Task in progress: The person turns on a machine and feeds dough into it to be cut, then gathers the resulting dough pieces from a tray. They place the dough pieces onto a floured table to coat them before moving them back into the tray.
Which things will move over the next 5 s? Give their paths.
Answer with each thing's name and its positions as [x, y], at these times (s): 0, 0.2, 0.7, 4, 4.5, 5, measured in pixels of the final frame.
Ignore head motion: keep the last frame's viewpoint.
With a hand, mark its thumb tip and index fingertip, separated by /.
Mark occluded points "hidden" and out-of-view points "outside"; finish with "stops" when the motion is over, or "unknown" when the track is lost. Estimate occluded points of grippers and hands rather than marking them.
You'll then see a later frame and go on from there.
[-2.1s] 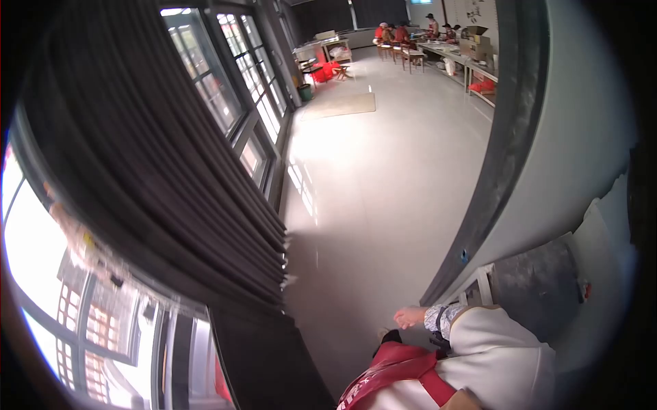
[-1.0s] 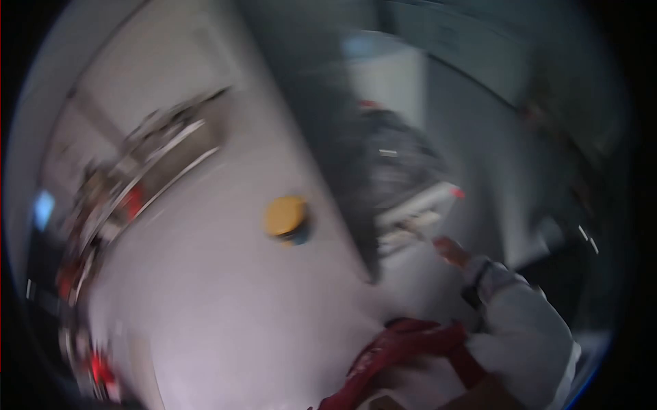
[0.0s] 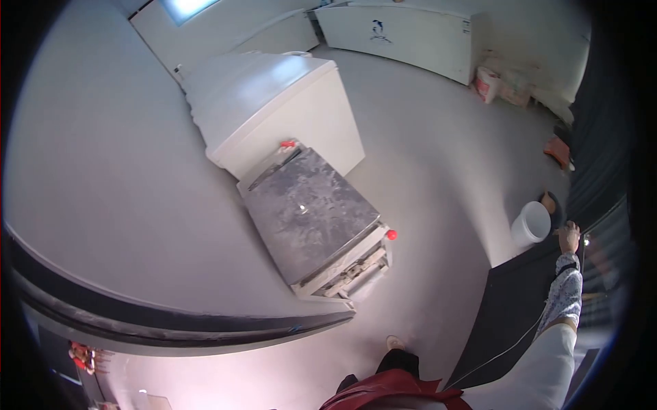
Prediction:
dark door with glass panel: [539, 292] [525, 297] [410, 321] hidden hidden hidden
left hand: outside outside outside [115, 364]/[115, 364] [110, 356]/[112, 357] [105, 353]/[106, 353]
right hand: [563, 229]/[567, 223] [553, 227]/[558, 220] [446, 247]/[444, 242] [127, 315]/[129, 316] [103, 313]/[105, 313] [96, 313]/[97, 313]

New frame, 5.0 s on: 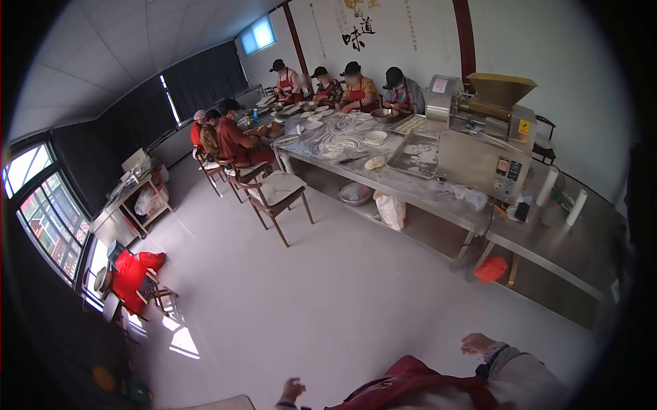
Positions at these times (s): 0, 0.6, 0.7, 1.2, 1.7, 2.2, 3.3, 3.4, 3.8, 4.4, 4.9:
large lump of dough: [376, 162] [376, 162] [376, 162] [376, 162] [376, 162] [372, 164] [357, 149] [355, 151] [358, 148] [359, 151] [405, 154]
left hand: [301, 387]/[301, 380] [305, 313]/[305, 311] [307, 310]/[306, 308] [294, 225]/[294, 224] [334, 167]/[336, 164] [343, 158]/[344, 154] [352, 147]/[355, 143] [352, 147]/[355, 142] [354, 147]/[358, 140] [357, 143]/[361, 148] [399, 151]/[405, 153]
right hand: [463, 346]/[462, 345] [423, 254]/[422, 253] [390, 207]/[390, 209] [379, 182]/[380, 182] [370, 158]/[373, 148] [373, 159]/[371, 156] [355, 148]/[359, 142] [353, 153]/[358, 145] [358, 149]/[362, 142] [367, 147]/[372, 150] [409, 141]/[416, 146]

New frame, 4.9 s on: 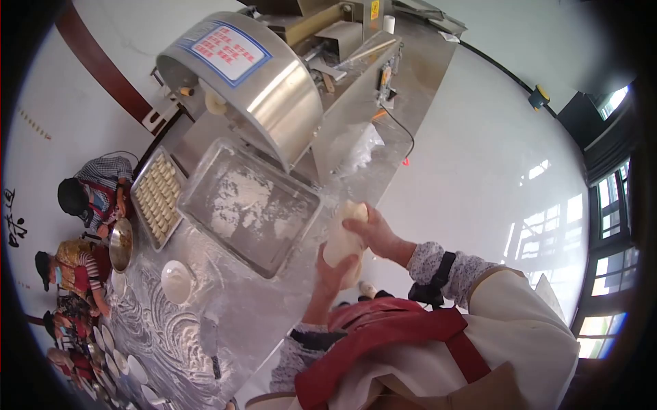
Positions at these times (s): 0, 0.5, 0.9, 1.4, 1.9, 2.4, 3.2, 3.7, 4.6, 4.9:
large lump of dough: [345, 242] [325, 280] [261, 296] [238, 228] [312, 159] [342, 127] [345, 129] [366, 110] [321, 226] [324, 236]
left hand: [352, 256]/[336, 241] [323, 284]/[316, 273] [260, 316]/[257, 289] [262, 260]/[213, 204] [310, 156]/[271, 140] [355, 129]/[310, 124] [353, 128]/[314, 124] [382, 127]/[343, 102] [351, 259]/[290, 236] [354, 280]/[295, 245]
right hand: [343, 225]/[344, 211] [320, 262]/[315, 256] [256, 294]/[250, 261] [302, 140]/[295, 119] [392, 86]/[391, 88] [388, 80]/[389, 82] [384, 84]/[386, 84] [395, 108]/[367, 101] [332, 234]/[292, 203] [329, 238]/[297, 205]

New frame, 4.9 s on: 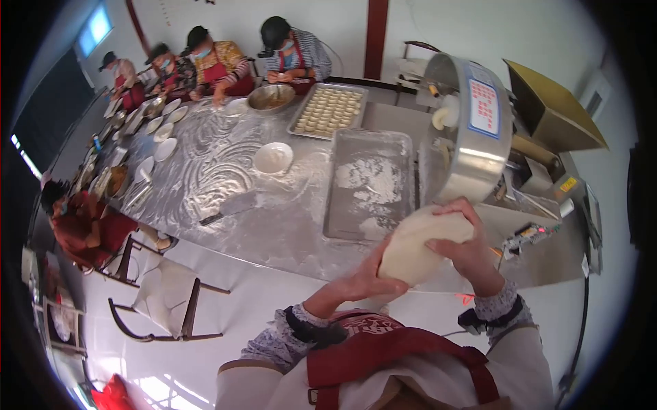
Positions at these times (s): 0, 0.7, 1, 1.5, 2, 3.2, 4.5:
large lump of dough: [423, 244] [495, 224] [599, 137] [557, 101] hidden hidden hidden
cleaver with black handle: [234, 206] [234, 206] [234, 206] [234, 206] [234, 206] [230, 201] [183, 211]
small curled dough scrap: hidden hidden hidden hidden [446, 245] [327, 214] hidden
left hand: [406, 280]/[405, 229] [452, 254]/[460, 213] [417, 219]/[418, 200] [381, 212]/[379, 205] [334, 214]/[336, 210] [212, 218]/[209, 208] [182, 227]/[184, 230]
right hand: [432, 244]/[440, 212] [527, 217]/[531, 188] [623, 144]/[624, 130] [573, 93]/[579, 84] [437, 238]/[436, 233] [326, 200]/[321, 204] [272, 176]/[276, 171]

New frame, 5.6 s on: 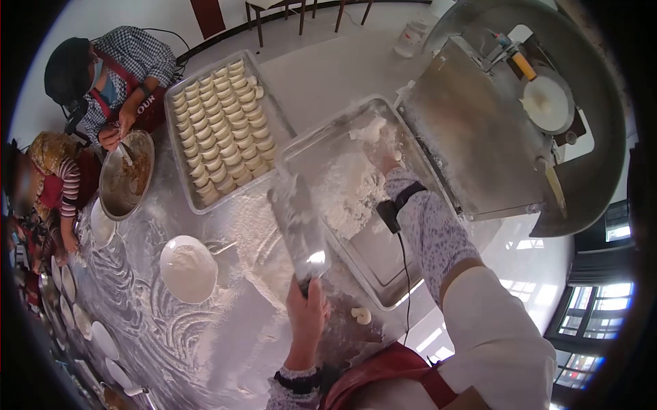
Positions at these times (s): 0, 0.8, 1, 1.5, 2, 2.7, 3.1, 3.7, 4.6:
cleaver with black handle: [301, 234] [236, 360] [213, 368] [209, 353] [166, 345] [229, 384] [258, 309] stops
left hand: [316, 280]/[316, 279] [258, 379]/[258, 380] [239, 383]/[239, 383] [233, 372]/[225, 367] [186, 362]/[179, 356] [252, 393]/[258, 401] [275, 333]/[276, 335] [268, 332]/[269, 334] [376, 305]/[372, 295]
right hand: [365, 144]/[376, 128] [399, 217]/[400, 215] [403, 219]/[405, 219] [345, 303]/[334, 295] [321, 324]/[310, 317] [272, 225]/[279, 205] [326, 179]/[329, 157] [381, 236]/[381, 225] [382, 296]/[383, 299]

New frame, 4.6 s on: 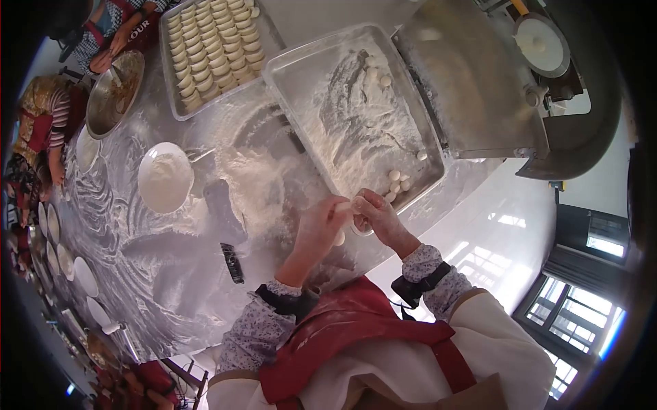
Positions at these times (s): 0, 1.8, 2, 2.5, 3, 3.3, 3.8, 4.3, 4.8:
cleaver with black handle: [225, 218] [225, 218] [222, 215] [223, 215] [225, 216] [223, 220] [212, 252] [195, 243] [227, 218]
pair of small dough pieces: [351, 206] [314, 232] [314, 232] [314, 232] [314, 232] [314, 232] [314, 232] [314, 232] hidden
handful of cut dough pieces: [376, 74] [376, 74] [348, 57] [334, 138] [369, 207] [367, 211] [377, 197] stops
left hand: [349, 212]/[346, 202] [223, 264]/[205, 252] [236, 261]/[219, 248] [235, 254]/[219, 244] [234, 254]/[220, 245] [232, 255]/[218, 245] [231, 279]/[230, 280] [213, 267]/[216, 270] [242, 247]/[240, 245]
right hand: [356, 203]/[357, 209] [366, 120]/[375, 102] [348, 75]/[357, 57] [331, 146]/[328, 119] [381, 211]/[376, 196] [376, 198]/[379, 191] [260, 162]/[261, 141] [224, 173]/[211, 158] [258, 191]/[256, 168]

